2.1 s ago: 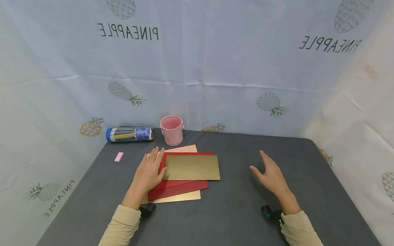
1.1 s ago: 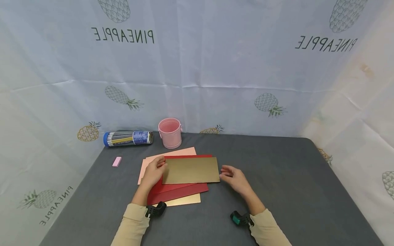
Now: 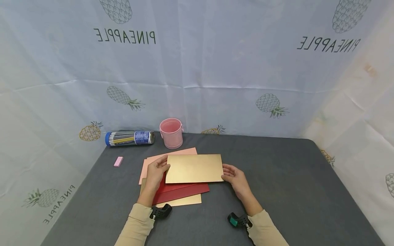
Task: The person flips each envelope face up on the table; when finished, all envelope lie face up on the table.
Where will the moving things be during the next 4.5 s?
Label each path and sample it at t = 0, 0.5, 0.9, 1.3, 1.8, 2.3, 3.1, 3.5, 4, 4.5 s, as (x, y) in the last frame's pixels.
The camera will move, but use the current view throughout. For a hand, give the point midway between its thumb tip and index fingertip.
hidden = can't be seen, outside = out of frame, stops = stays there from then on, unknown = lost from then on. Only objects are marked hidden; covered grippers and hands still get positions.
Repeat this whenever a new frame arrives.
gold envelope: (195, 169) (199, 160) (212, 139) (207, 137) (218, 149) (222, 159) (248, 156) (265, 156) stops
left hand: (167, 161) (169, 156) (208, 147) (214, 146) (202, 151) (197, 156) (225, 151) (244, 152) stops
right hand: (222, 172) (227, 162) (233, 148) (217, 151) (213, 162) (249, 153) (272, 151) (288, 152) (290, 151) (293, 152)

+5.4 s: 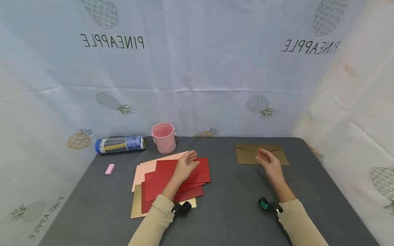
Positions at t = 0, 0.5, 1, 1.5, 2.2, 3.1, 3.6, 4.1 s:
red envelope: (183, 171) (183, 171) (183, 171) (180, 171) (183, 170) (185, 164) (193, 149) (209, 141)
left hand: (197, 158) (168, 159) (156, 162) (155, 162) (156, 163) (159, 158) (201, 151) (202, 148)
right hand: (259, 153) (226, 166) (211, 172) (209, 173) (211, 171) (214, 166) (217, 155) (205, 161)

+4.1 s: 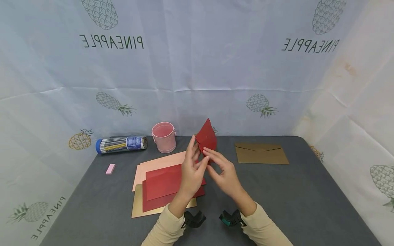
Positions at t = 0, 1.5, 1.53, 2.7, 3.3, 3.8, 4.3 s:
red envelope: (207, 139) (225, 164) (226, 165) (264, 162) stops
left hand: (201, 148) (200, 161) (201, 162) (242, 159) (241, 160) (241, 160) (232, 167)
right hand: (205, 160) (251, 158) (252, 159) (289, 157) (288, 159) (290, 157) (286, 156)

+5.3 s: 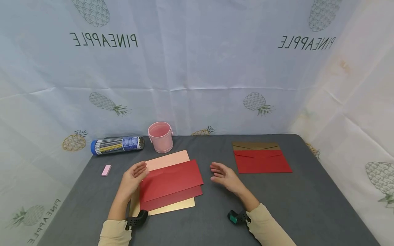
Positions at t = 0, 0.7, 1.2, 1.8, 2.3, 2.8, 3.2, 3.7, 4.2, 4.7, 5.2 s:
red envelope: (171, 179) (172, 179) (174, 177) (176, 176) (176, 176) (178, 170) (177, 169) (176, 168) (186, 154) (193, 147) (206, 147)
left hand: (145, 168) (142, 170) (143, 168) (144, 170) (145, 170) (146, 170) (147, 169) (146, 167) (160, 156) (201, 153) (190, 151)
right hand: (212, 172) (200, 175) (203, 173) (203, 172) (203, 172) (205, 170) (204, 169) (204, 169) (210, 159) (203, 159) (199, 165)

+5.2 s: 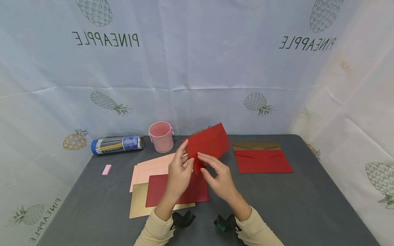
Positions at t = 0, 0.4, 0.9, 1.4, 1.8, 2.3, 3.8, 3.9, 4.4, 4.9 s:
red envelope: (207, 147) (207, 149) (210, 157) (222, 162) (248, 170) (267, 173) stops
left hand: (191, 150) (185, 150) (182, 154) (193, 160) (221, 166) (241, 169) (243, 169) (243, 168) (224, 166) (178, 168)
right hand: (200, 164) (229, 148) (239, 149) (249, 156) (274, 165) (291, 171) (294, 167) (296, 167) (280, 162) (235, 173)

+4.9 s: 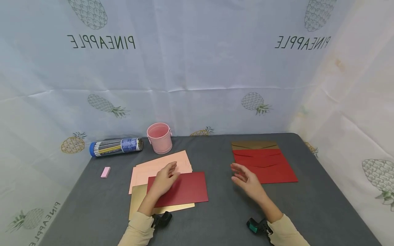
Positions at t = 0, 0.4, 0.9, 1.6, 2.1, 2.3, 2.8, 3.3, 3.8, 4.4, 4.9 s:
dark red envelope: (177, 189) (177, 189) (177, 189) (178, 184) (178, 183) (178, 183) (182, 179) (197, 152) (207, 144) (211, 159) (207, 158)
left hand: (177, 169) (155, 174) (146, 178) (147, 178) (148, 177) (148, 177) (150, 172) (190, 156) (195, 154) (188, 154) (180, 153)
right hand: (233, 173) (214, 183) (205, 186) (206, 180) (206, 180) (206, 180) (209, 176) (216, 158) (200, 165) (226, 152) (237, 154)

